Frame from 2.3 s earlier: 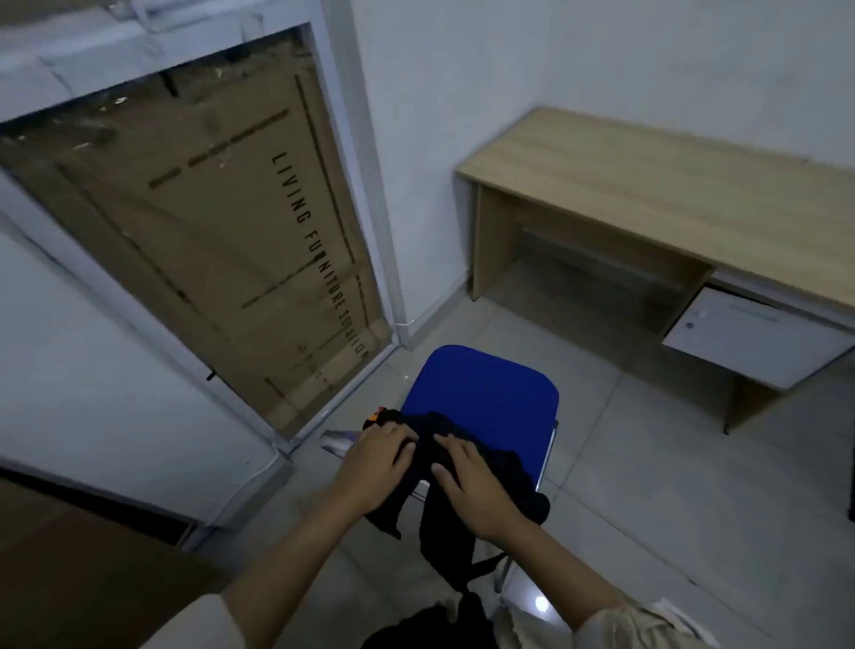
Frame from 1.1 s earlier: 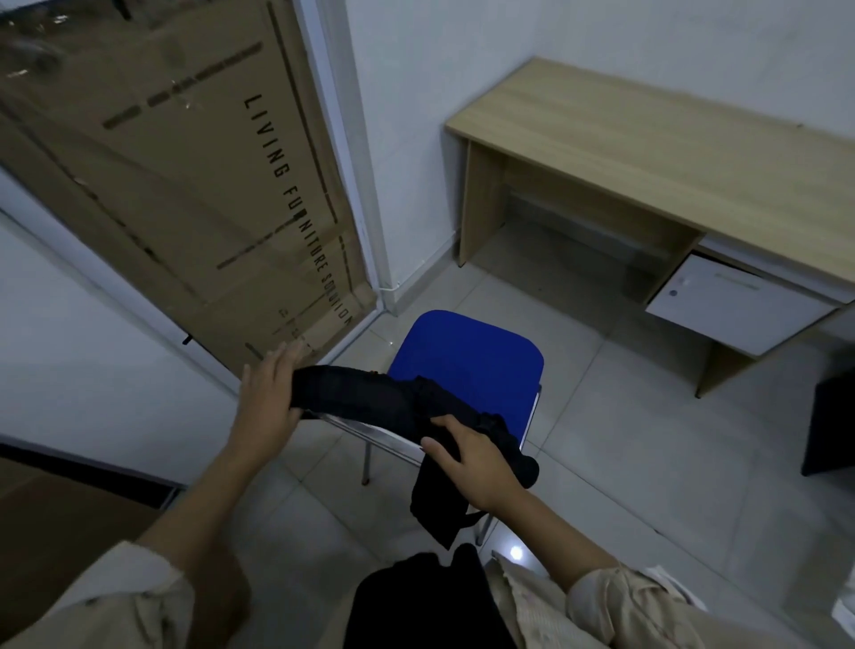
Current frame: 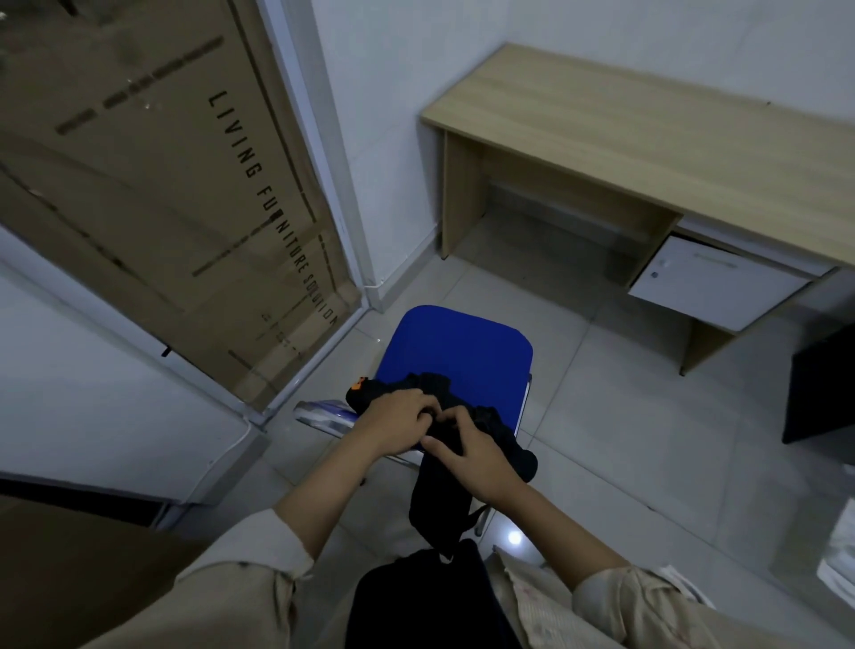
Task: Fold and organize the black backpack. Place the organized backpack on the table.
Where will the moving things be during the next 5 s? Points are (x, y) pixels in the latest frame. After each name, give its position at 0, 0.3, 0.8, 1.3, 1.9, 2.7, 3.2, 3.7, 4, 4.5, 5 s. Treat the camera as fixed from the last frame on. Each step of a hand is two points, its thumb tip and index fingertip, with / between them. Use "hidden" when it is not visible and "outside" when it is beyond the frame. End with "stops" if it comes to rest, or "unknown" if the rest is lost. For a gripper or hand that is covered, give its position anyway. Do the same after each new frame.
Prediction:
black backpack: (444, 420) (445, 419) (447, 425) (449, 420) (437, 415) (487, 368) (565, 313) (775, 282) outside outside (807, 109)
left hand: (428, 414)/(440, 415) (432, 433)/(438, 444) (442, 440)/(443, 432) (442, 425)/(439, 412) (441, 398)/(440, 390) (467, 416)/(421, 322) (562, 319)/(495, 234) (717, 251)/(692, 253) (808, 222)/(789, 215) outside (791, 78)/(795, 68)
right hand: (420, 436)/(434, 417) (426, 489)/(430, 418) (525, 414)/(511, 397) (454, 347)/(443, 302) (458, 415)/(461, 405) (494, 302)/(507, 309) (610, 226)/(629, 242) outside outside outside (816, 125)/outside

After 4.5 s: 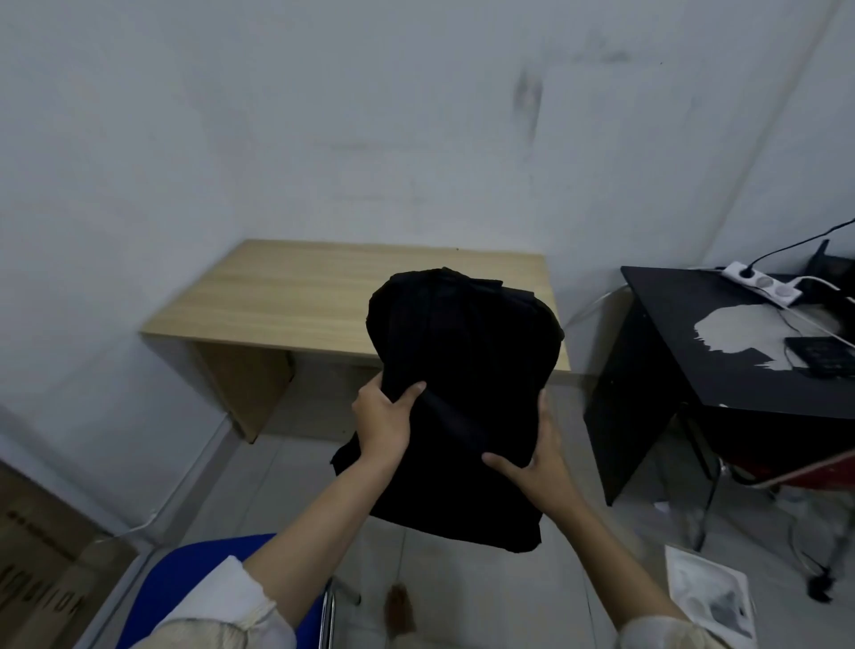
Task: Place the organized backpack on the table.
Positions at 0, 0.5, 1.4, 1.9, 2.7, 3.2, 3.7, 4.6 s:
black backpack: (457, 408) (400, 311) (324, 269) (310, 244) (305, 265) (242, 267) stops
left hand: (422, 378)/(413, 371) (371, 280)/(365, 275) (297, 220)/(297, 220) (278, 234)/(265, 232) (247, 265)/(245, 262) (184, 269)/(189, 263) (197, 271)/(193, 258) (195, 284)/(191, 258)
right hand: (478, 455)/(536, 385) (405, 308)/(439, 278) (328, 248)/(348, 216) (314, 270)/(327, 244) (311, 278)/(339, 269) (245, 272)/(274, 264) (231, 284)/(262, 265) (246, 294)/(261, 267)

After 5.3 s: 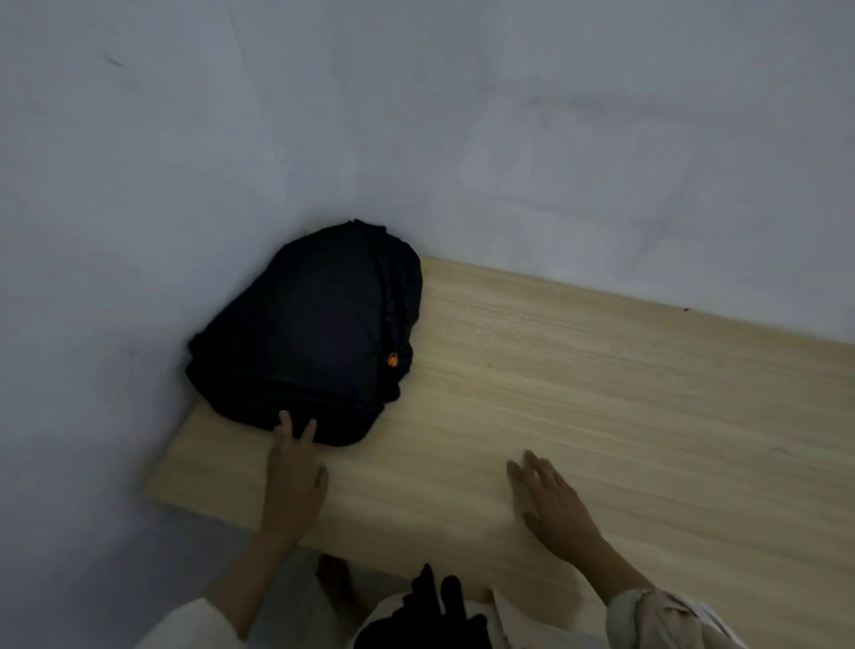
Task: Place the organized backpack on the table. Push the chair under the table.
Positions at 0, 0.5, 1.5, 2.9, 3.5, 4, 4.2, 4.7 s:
left hand: (321, 467)/(310, 422) (450, 563)/(439, 511) outside unknown
right hand: (527, 508)/(517, 453) (580, 567)/(569, 508) outside unknown

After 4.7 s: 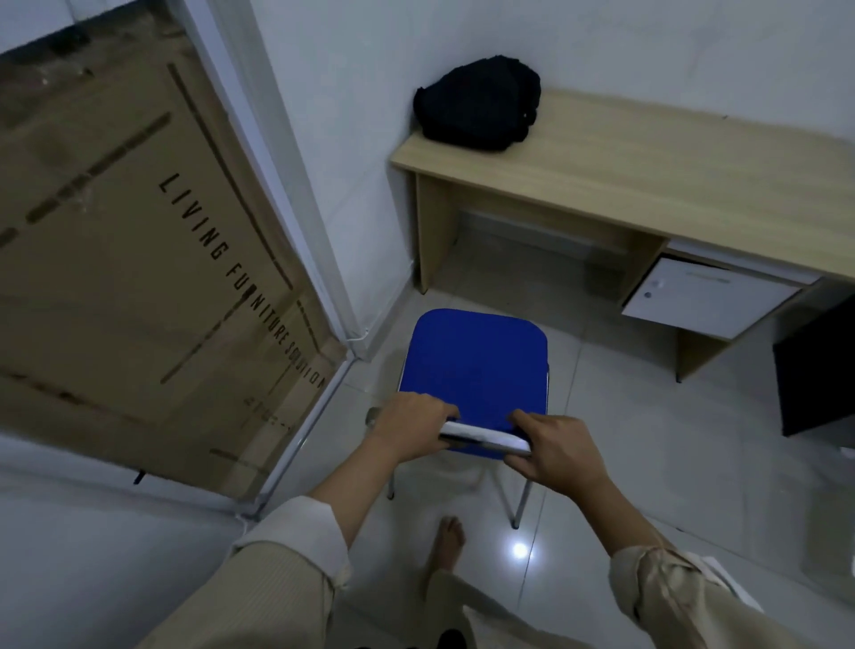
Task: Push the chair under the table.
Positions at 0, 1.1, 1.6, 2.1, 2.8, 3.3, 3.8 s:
blue chair with metal frame: (474, 383) (509, 293) (516, 285) (532, 284) stops
left hand: (462, 438)/(454, 417) (506, 243)/(498, 237) (523, 200)/(524, 188) (541, 173)/(547, 139) (561, 175)/(564, 148) (560, 178)/(556, 162) (562, 179)/(559, 155)
right hand: (499, 451)/(511, 426) (527, 253)/(539, 249) (535, 212)/(548, 199) (540, 185)/(562, 153) (565, 180)/(584, 166) (565, 183)/(588, 179) (577, 190)/(591, 185)

